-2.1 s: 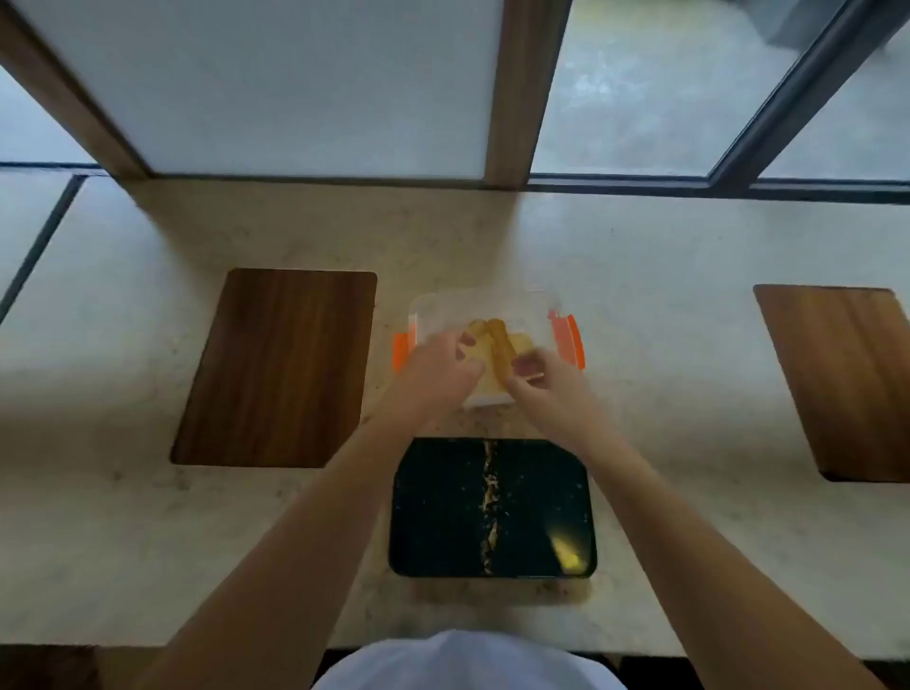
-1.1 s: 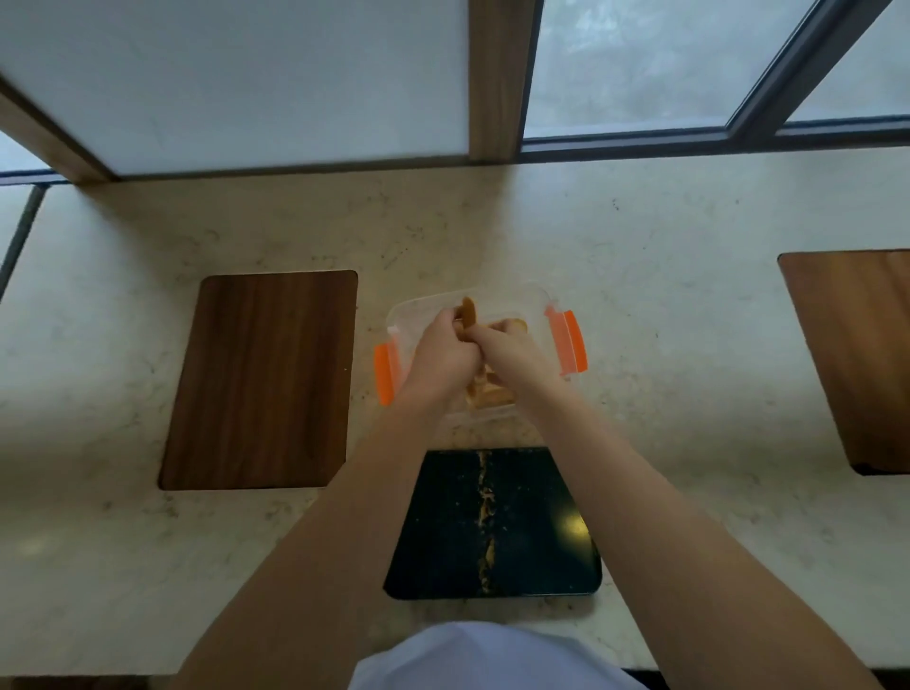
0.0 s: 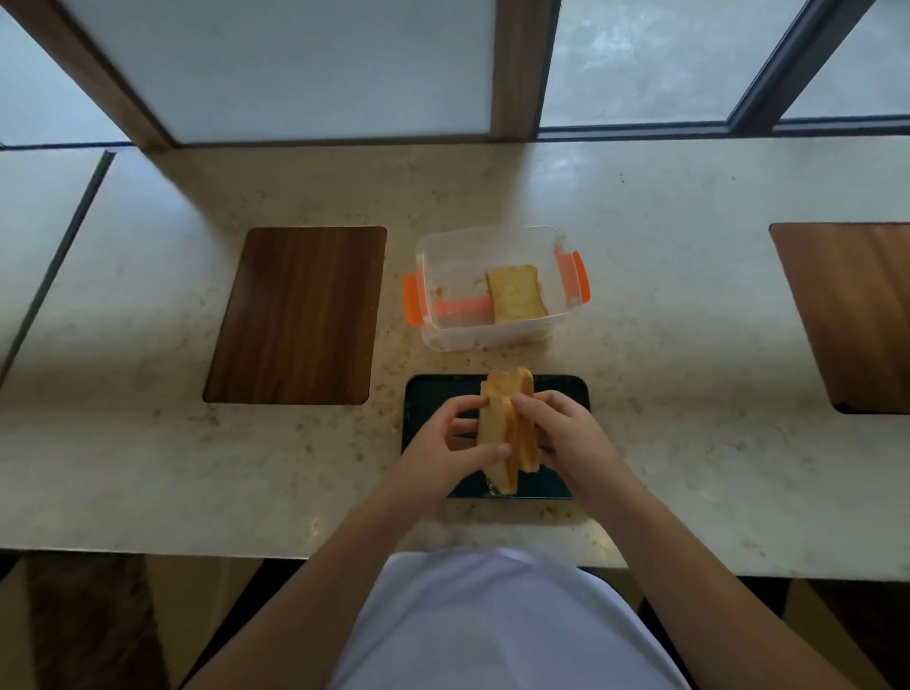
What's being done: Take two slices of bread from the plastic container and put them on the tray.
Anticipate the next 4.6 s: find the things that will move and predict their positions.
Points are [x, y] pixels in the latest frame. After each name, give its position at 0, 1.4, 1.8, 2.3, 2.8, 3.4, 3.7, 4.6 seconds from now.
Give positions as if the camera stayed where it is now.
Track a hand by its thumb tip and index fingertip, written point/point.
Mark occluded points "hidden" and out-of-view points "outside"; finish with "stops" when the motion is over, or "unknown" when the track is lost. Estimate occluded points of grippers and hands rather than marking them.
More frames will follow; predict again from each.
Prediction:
slice of bread: [522, 415] [436, 411] [438, 408] [437, 402] stops
slice of bread: [496, 444] [388, 463] [397, 449] [402, 452] [415, 444] [461, 441] [456, 460] [446, 463]
left hand: [513, 446]/[492, 403] [393, 465]/[353, 433] [404, 449]/[362, 416] [408, 454]/[369, 423] [428, 471]/[395, 419] [424, 442]/[418, 438] [417, 456]/[420, 449] [416, 471]/[406, 485]
right hand: [513, 396]/[508, 406] [441, 411]/[447, 380] [452, 441]/[446, 381] [455, 430]/[448, 370] [421, 404]/[436, 400] [483, 444]/[478, 436] [477, 462]/[487, 457] [461, 464]/[472, 453]

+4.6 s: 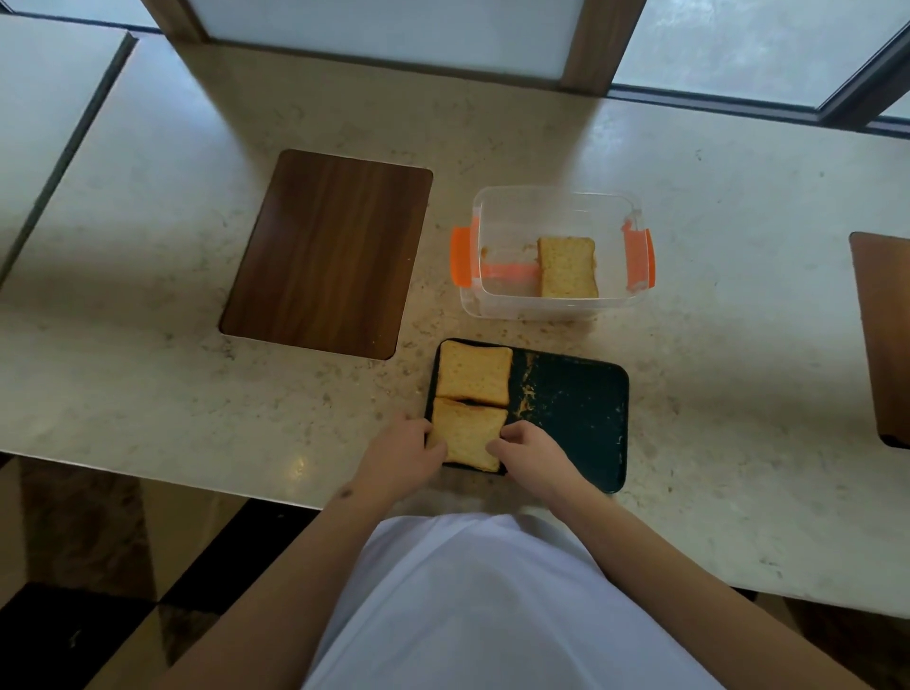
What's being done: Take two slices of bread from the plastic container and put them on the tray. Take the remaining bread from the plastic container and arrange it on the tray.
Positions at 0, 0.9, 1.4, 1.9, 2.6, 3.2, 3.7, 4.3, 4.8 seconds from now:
slice of bread: [567, 267] [567, 268] [565, 268] [579, 227] [580, 367] [550, 429] [574, 432] [578, 409] [587, 378]
slice of bread: hidden hidden hidden [572, 238] [577, 378] [523, 429] stops
left hand: [440, 439]/[426, 451] [548, 258]/[554, 265] [560, 266]/[555, 271] [575, 224]/[573, 230] [573, 356]/[540, 325] [549, 417]/[503, 387] [541, 411]/[508, 391] stops
right hand: [488, 440]/[497, 428] [574, 264]/[583, 259] [565, 261]/[602, 253] [586, 208]/[599, 225] [583, 365]/[590, 362] [544, 440]/[540, 417] [586, 414]/[579, 413] [584, 398]/[578, 380] [602, 369]/[590, 358]

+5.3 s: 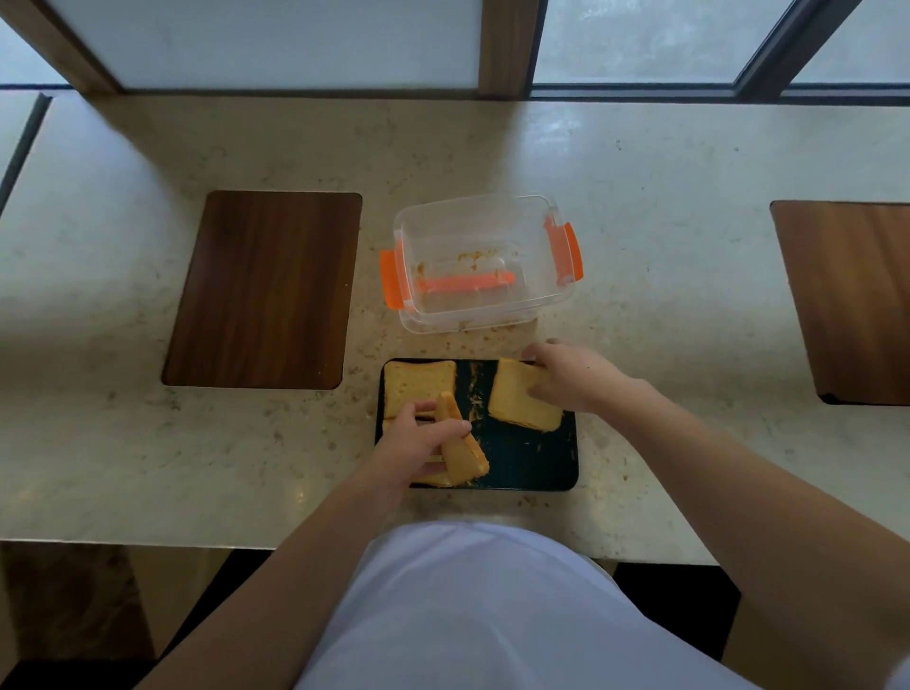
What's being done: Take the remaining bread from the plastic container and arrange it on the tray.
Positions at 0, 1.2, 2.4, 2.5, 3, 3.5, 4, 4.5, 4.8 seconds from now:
slice of bread: [428, 469] [428, 469] [428, 469] [428, 469] [428, 469] [428, 469] [428, 469] [428, 469] [416, 455]
slice of bread: [461, 438] [488, 430] [530, 455] stops
left hand: [472, 425]/[445, 407] [498, 420]/[486, 403] [502, 428]/[489, 422] [500, 429]/[491, 422] [501, 427]/[496, 422] [385, 400]/[390, 392] [392, 400]/[400, 401] [414, 396]/[408, 389] [390, 416]/[386, 400]
right hand: [532, 392]/[524, 358] [500, 420]/[488, 426] [560, 446]/[565, 431] [561, 446]/[565, 431] [557, 455]/[560, 438] [481, 419]/[485, 403] [444, 405]/[452, 389] [460, 405]/[468, 388] [456, 420]/[470, 402]

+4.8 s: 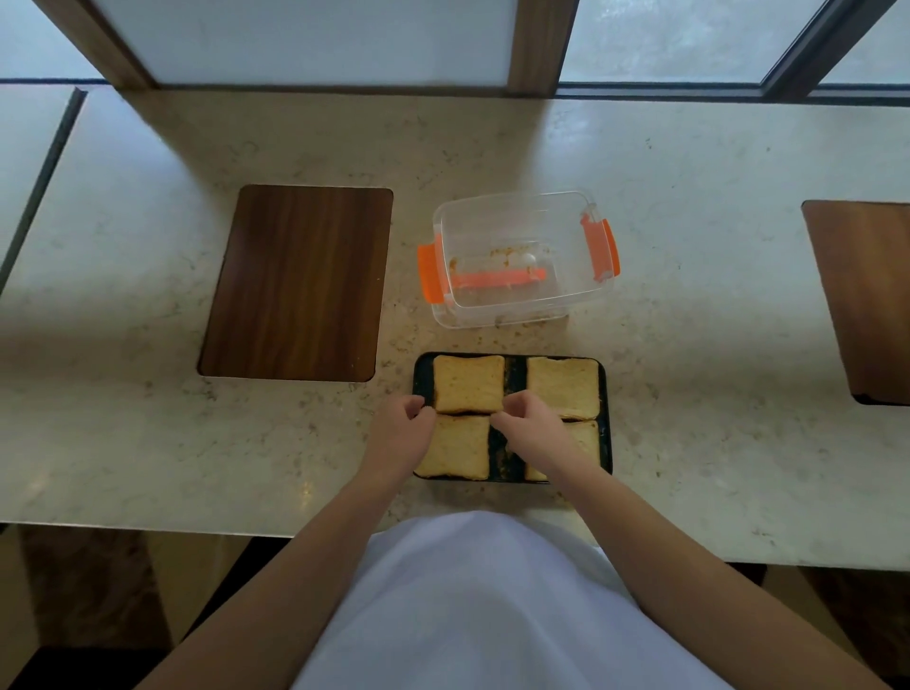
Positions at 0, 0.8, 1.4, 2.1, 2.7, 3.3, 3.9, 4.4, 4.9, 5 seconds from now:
slice of bread: [456, 447] [473, 445] stops
left hand: [428, 408]/[421, 393] [445, 420]/[449, 424] [455, 392]/[440, 378] [449, 394]/[434, 382] [464, 392]/[461, 377] [555, 387]/[535, 366] [534, 389]/[515, 378] [546, 434]/[532, 424] [541, 438]/[536, 435] [533, 438]/[527, 435]
right hand: [493, 413]/[504, 396] [498, 436]/[508, 426] [493, 406]/[513, 381] [484, 406]/[495, 387] [531, 403]/[531, 389] [590, 403]/[595, 380] [565, 401]/[572, 382] [589, 438]/[593, 422] [570, 440]/[577, 423] [561, 439]/[569, 423]

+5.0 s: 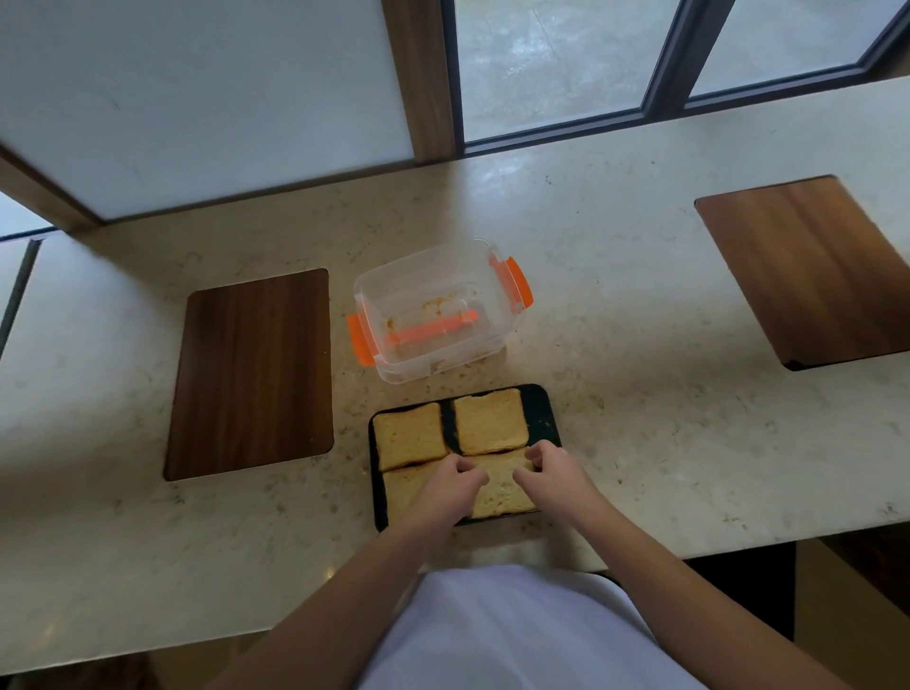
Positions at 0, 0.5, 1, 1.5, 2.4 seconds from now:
left hand: [486, 473]/[481, 471] [477, 445]/[461, 436] [478, 441]/[465, 431] [477, 442]/[463, 431] [492, 444]/[488, 435]
right hand: [517, 468]/[525, 450] [512, 441]/[527, 419] [510, 440]/[526, 416] [512, 441]/[525, 418] [529, 438]/[540, 418]

